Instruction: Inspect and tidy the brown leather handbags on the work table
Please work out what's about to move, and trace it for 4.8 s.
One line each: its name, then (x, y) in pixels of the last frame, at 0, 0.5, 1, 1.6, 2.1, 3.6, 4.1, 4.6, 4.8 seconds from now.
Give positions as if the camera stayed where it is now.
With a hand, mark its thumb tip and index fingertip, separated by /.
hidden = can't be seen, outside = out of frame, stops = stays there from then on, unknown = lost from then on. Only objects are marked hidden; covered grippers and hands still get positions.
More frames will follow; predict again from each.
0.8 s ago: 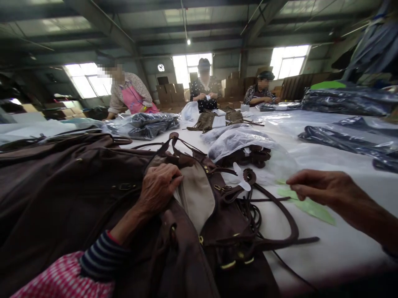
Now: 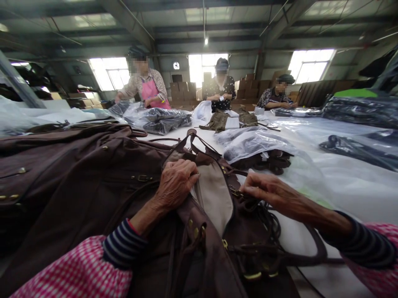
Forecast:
brown leather handbag with beige lining: (221, 236) (218, 236) (218, 235) (219, 237) (220, 236) (208, 231) stops
folded brown strap with white tie: (245, 195) (255, 202) (256, 203) (256, 201) (254, 204) (206, 184) hidden hidden hidden
right hand: (244, 187)/(248, 195) (257, 188)/(261, 195) (264, 194)/(273, 202) (255, 196)/(242, 194) (257, 202)/(255, 207) (210, 185)/(195, 176) (206, 183)/(201, 175) stops

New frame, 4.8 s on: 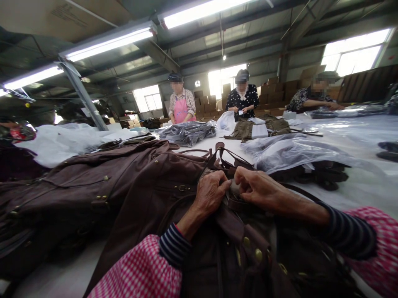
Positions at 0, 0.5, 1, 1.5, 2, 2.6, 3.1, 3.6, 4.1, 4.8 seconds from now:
brown leather handbag with beige lining: (250, 244) (251, 244) (249, 243) (246, 241) (243, 240) (230, 241) (243, 243) (250, 247) (251, 249) (251, 250)
folded brown strap with white tie: hidden hidden hidden hidden hidden hidden (252, 200) (259, 204) (263, 208) (264, 210)
left hand: (231, 181)/(227, 187) (232, 182)/(228, 188) (231, 184)/(229, 188) (225, 187)/(228, 182) (225, 188)/(227, 187) (229, 181)/(227, 182) (230, 170)/(226, 172) (236, 176)/(232, 178) (238, 178)/(238, 177) (237, 179)/(238, 181)
right hand: (247, 195)/(238, 186) (245, 194)/(238, 186) (242, 193)/(241, 187) (240, 192)/(230, 186) (240, 195)/(233, 188) (238, 189)/(234, 179) (246, 187)/(239, 182) (273, 203)/(262, 205) (274, 210)/(262, 205) (287, 221)/(259, 206)

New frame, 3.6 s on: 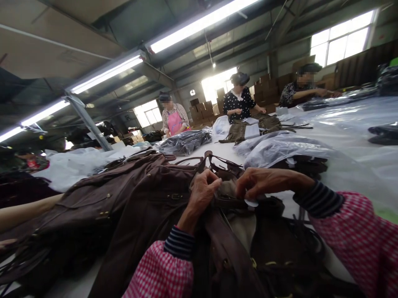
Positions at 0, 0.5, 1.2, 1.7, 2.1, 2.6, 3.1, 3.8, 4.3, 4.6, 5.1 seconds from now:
left hand: (221, 180)/(218, 183) (223, 182)/(224, 180) (223, 183)/(224, 184) (225, 182)/(225, 185) (224, 181)/(224, 185) (226, 184)/(226, 188) (226, 188)/(227, 191) (226, 186)/(225, 191) (226, 185)/(226, 189) (226, 190)/(226, 193) (227, 188)/(228, 192)
right hand: (251, 201)/(242, 204) (251, 208)/(244, 204) (261, 216)/(241, 205) (229, 186)/(228, 187) (226, 180)/(229, 181) (224, 183)/(230, 185) (224, 186)/(230, 187) (223, 186)/(229, 187) (226, 186)/(228, 187) stops

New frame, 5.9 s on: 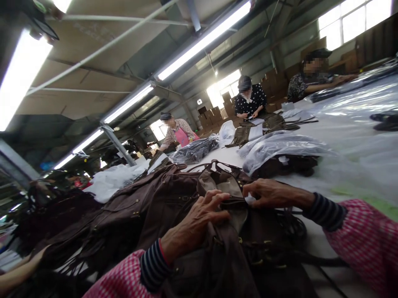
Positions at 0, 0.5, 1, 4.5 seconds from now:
brown leather handbag with beige lining: (227, 240) (213, 236) (205, 233) (238, 219)
folded brown strap with white tie: (243, 202) (237, 192) hidden hidden
left hand: (218, 224)/(230, 222) (210, 195)/(204, 200) (205, 190)/(196, 196) (223, 157)/(222, 158)
right hand: (252, 206)/(248, 202) (239, 196)/(233, 192) (203, 209)/(199, 209) (235, 165)/(237, 166)

